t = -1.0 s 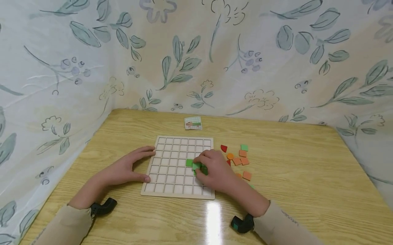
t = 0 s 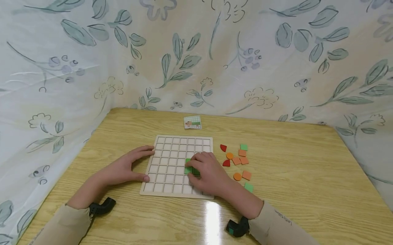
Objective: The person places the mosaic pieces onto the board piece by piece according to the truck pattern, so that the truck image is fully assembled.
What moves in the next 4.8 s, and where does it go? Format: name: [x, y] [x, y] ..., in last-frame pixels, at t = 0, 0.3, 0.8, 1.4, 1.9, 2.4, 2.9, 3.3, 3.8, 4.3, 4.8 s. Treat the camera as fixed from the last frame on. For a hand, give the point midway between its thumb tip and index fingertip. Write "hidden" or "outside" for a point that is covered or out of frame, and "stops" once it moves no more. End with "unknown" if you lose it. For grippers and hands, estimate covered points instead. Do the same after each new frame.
light green square tile: [244, 147] [244, 147] [244, 147] [244, 147] [244, 147] [244, 147] [243, 146] [244, 146] [244, 147] [234, 147] [213, 152]
right hand: [188, 171] [188, 171] [193, 168] [210, 157] [232, 151] [246, 146] [245, 147] [245, 148] [246, 148] [236, 148] [214, 154]

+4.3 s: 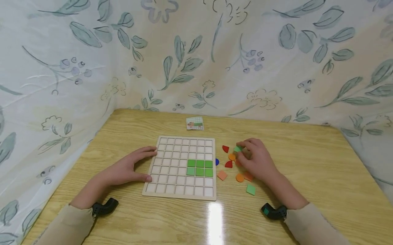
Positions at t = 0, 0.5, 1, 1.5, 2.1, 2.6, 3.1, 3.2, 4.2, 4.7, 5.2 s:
light green square tile: [238, 150] [217, 155] [194, 165] [184, 169] stops
right hand: [239, 151] [218, 157] [195, 165] [184, 170] [182, 172] [182, 172] [183, 171] [183, 171] [212, 174] [229, 177] [241, 185]

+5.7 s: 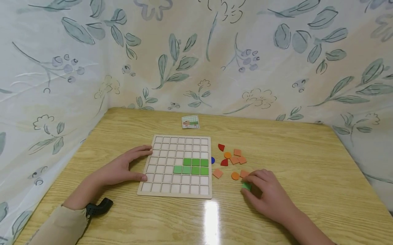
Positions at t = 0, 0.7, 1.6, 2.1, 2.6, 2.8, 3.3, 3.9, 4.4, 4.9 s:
light green square tile: [246, 186] [244, 186] [217, 181] [203, 172] [188, 166] [183, 163] [178, 161] stops
right hand: [244, 188] [243, 188] [216, 182] [202, 173] [188, 165] [183, 163] [177, 161] [177, 161] [180, 161] [196, 162]

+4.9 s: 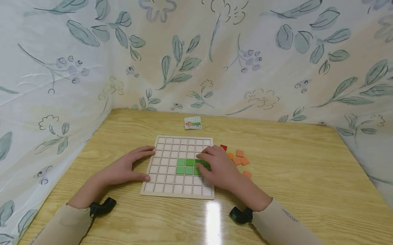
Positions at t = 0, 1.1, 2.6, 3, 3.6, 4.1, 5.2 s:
orange square tile: [247, 175] [246, 175] [236, 172] [218, 170] [200, 170] [183, 170] [171, 170]
right hand: [198, 162] [247, 174] [238, 175] [220, 173] [200, 172] [182, 172] [171, 171]

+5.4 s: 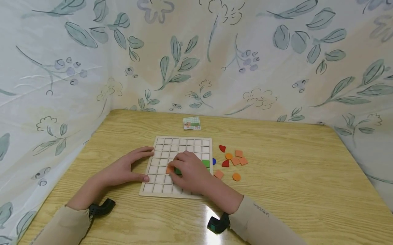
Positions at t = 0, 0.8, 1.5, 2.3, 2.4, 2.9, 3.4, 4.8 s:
orange square tile: [219, 174] [219, 174] [219, 174] [219, 174] [219, 174] [219, 174] [220, 171] [185, 165]
right hand: [170, 172] [175, 171] [198, 171] [217, 175] [218, 176] [218, 175] [219, 173] [185, 166]

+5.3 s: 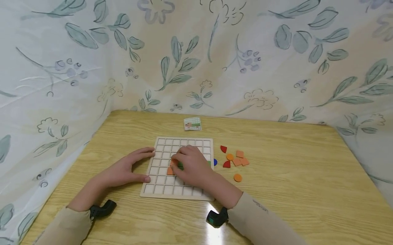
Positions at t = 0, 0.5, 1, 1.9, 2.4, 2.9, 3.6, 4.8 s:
right hand: [173, 164] [171, 163] [172, 162] [178, 167] [199, 164] [224, 158] [248, 163] [247, 165]

